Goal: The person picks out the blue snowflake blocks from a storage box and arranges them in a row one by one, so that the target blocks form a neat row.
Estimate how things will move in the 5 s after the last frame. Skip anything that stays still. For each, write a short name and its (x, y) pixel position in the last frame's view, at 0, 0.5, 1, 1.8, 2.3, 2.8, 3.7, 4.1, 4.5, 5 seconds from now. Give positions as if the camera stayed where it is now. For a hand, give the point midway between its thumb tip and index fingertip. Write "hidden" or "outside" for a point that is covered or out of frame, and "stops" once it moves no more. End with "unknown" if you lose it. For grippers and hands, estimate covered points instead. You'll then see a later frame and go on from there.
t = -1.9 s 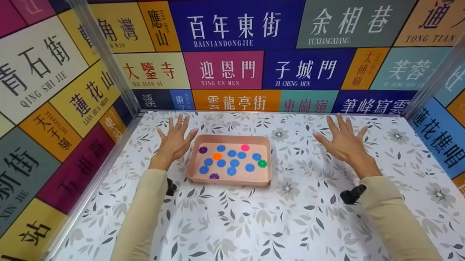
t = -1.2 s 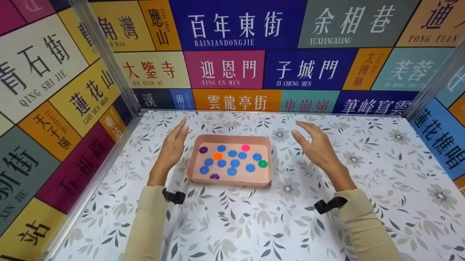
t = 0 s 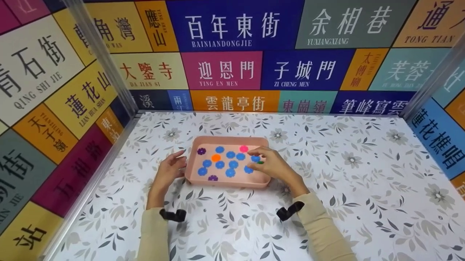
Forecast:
blue snowflake block: (248, 169) (248, 169) (249, 169) (250, 170) (249, 170) (250, 168) (276, 145) (283, 150) (282, 153) (281, 153)
left hand: (188, 152) (191, 158) (193, 160) stops
right hand: (252, 156) (250, 163) (251, 166) (253, 168) (253, 168) (253, 166) (278, 141) (286, 146) stops

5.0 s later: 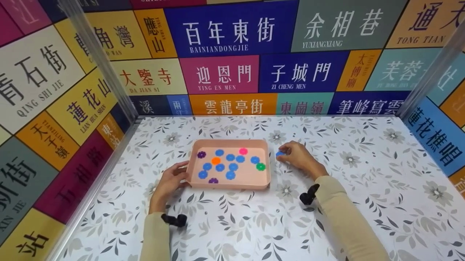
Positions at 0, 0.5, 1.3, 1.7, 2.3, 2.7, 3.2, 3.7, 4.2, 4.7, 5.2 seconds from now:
blue snowflake block: (255, 160) (255, 160) (255, 160) (255, 160) (255, 160) (255, 161) (256, 159) (256, 155) (266, 145) (283, 148) (290, 153)
right hand: (282, 149) (267, 144) (259, 154) (258, 157) (259, 158) (260, 159) (260, 157) (260, 153) (269, 143) (286, 146) (294, 151)

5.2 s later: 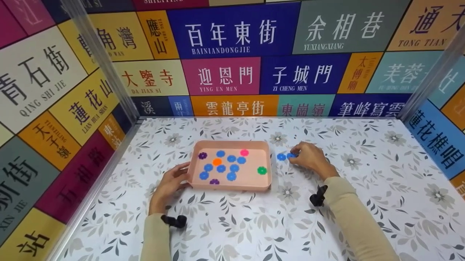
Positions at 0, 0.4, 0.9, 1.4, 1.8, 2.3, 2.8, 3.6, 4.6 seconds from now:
right hand: (295, 153) (295, 153) (286, 140) (258, 142) (242, 155) (234, 168) (234, 174) (234, 175) (235, 171)

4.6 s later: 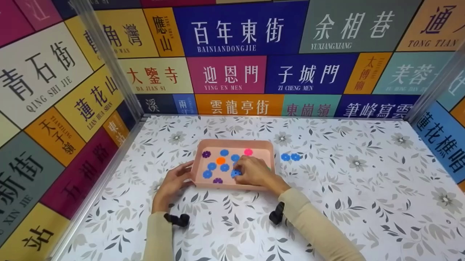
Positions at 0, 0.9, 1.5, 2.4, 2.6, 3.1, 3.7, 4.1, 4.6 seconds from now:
blue snowflake block: (236, 173) (255, 159) (277, 149) (305, 152) (307, 155) stops
right hand: (239, 171) (258, 155) (280, 146) (309, 149) (310, 152) (310, 154) (295, 142) (276, 142) (257, 147)

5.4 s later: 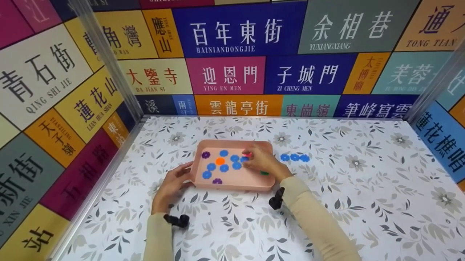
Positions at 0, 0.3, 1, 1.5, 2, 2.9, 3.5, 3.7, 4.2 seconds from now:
blue snowflake block: (244, 159) (244, 159) (245, 161) (245, 160) (245, 160) (260, 150) (283, 147) (291, 148) (306, 152)
right hand: (248, 156) (249, 157) (248, 158) (249, 159) (249, 159) (264, 148) (286, 145) (294, 146) (309, 149)

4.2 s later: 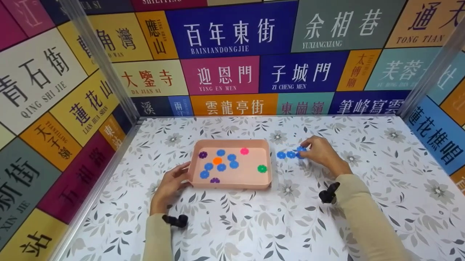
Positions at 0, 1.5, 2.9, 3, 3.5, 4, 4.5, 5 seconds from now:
blue snowflake block: (302, 149) hidden (311, 156) stops
right hand: (304, 146) (310, 146) (244, 150) (243, 151) (238, 160) stops

